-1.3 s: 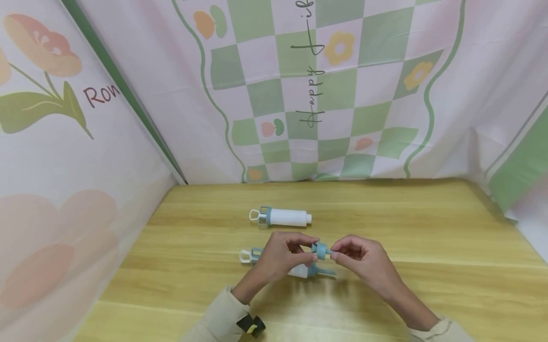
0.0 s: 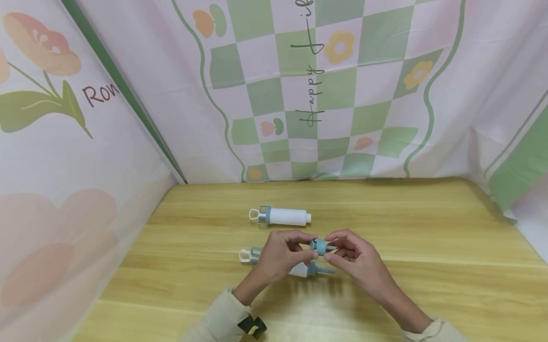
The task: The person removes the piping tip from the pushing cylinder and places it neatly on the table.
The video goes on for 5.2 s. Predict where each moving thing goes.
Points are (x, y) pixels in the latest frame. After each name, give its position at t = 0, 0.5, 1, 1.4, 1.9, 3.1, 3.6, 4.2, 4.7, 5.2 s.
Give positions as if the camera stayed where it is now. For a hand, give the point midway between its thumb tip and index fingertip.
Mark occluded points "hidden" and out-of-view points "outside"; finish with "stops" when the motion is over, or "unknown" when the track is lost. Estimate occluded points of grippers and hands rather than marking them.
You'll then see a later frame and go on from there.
teal piping tip: (325, 248) (325, 248) (320, 248) (318, 245) (318, 244) (323, 238) (325, 233) (327, 225) (332, 219) (337, 211)
teal screw ring: (320, 247) (322, 247) (325, 248) (326, 247) (328, 247) (341, 238) (345, 233) (355, 226) (359, 223) (366, 218)
left hand: (330, 247) (331, 248) (331, 248) (328, 245) (324, 244) (325, 239) (326, 236) (330, 228) (335, 222) (340, 215)
right hand: (336, 247) (337, 248) (339, 248) (340, 247) (340, 246) (354, 238) (358, 233) (366, 225) (371, 222) (376, 219)

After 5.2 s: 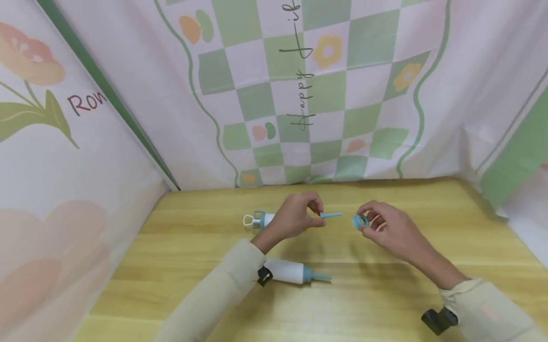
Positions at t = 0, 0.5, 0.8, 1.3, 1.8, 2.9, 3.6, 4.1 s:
teal piping tip: (330, 215) (336, 212) (338, 211) (342, 212) (344, 218) (347, 225) stops
left hand: (334, 219) (339, 215) (341, 215) (347, 214) (347, 219) stops

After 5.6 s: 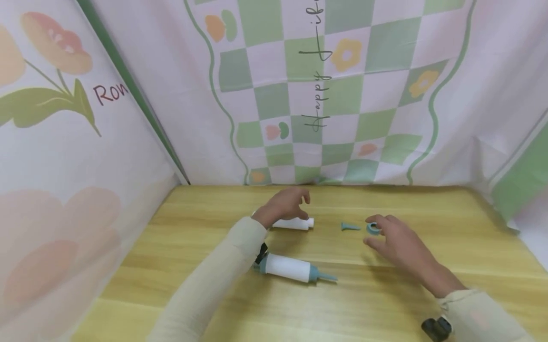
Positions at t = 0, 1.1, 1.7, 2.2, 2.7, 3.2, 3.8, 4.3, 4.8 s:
left hand: (319, 212) (295, 223) (284, 239) (276, 245) (270, 254) (268, 259) (269, 259) (270, 261) (272, 263)
right hand: (376, 231) (364, 239) (357, 242) (352, 247) (356, 254) (353, 261) (342, 270) (333, 272) (326, 275)

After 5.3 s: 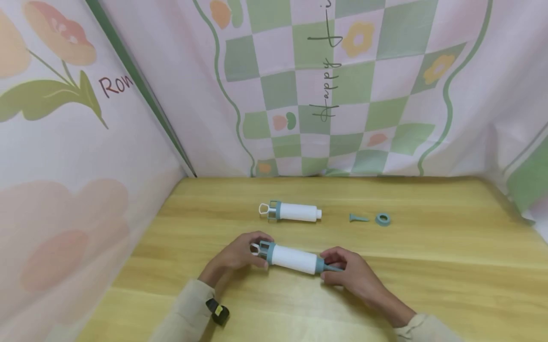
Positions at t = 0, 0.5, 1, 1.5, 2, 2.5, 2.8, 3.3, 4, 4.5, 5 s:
white piping cylinder with plunger: (291, 259) (291, 260) (291, 258) (299, 249) (307, 243) (318, 239) (321, 238) (319, 235) (314, 236) stops
teal nozzle with screw collar: (326, 267) (326, 267) (325, 264) (336, 250) (346, 245) (358, 242) (362, 240) (359, 237) (354, 238) stops
left hand: (283, 253) (283, 254) (282, 252) (288, 247) (296, 239) (306, 236) (309, 235) (307, 233) (303, 233) stops
right hand: (332, 266) (331, 267) (331, 262) (340, 248) (350, 241) (363, 239) (368, 236) (365, 232) (359, 237) (359, 235) (360, 232)

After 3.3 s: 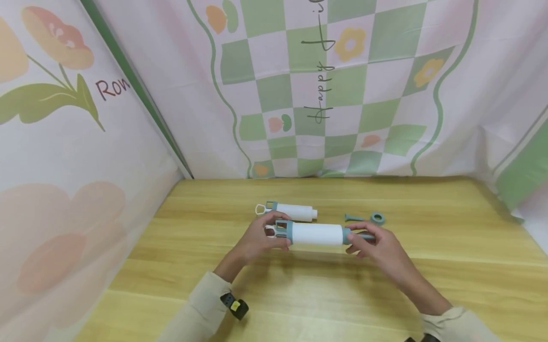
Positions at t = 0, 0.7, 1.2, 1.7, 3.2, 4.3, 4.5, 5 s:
teal nozzle with screw collar: (353, 236) (348, 237) (347, 236) (346, 238) (344, 241) (343, 238) stops

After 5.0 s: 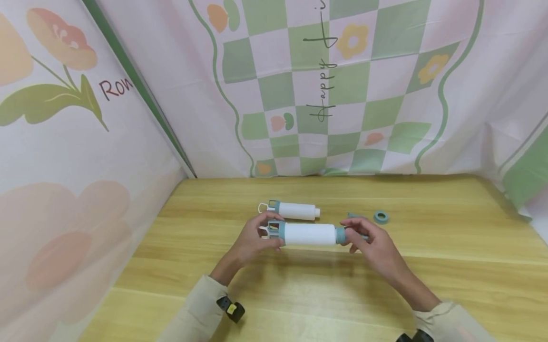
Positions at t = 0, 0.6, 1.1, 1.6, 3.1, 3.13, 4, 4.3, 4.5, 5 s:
white piping cylinder with plunger: (307, 234) (306, 235) (304, 235) (304, 236) (297, 238) (298, 238) (293, 241) (294, 244) stops
left hand: (294, 230) (294, 231) (292, 232) (292, 233) (286, 234) (286, 235) (283, 240) (284, 244) stops
right hand: (354, 227) (352, 229) (349, 233) (353, 228) (351, 234) (351, 234) (355, 236) (355, 238) stops

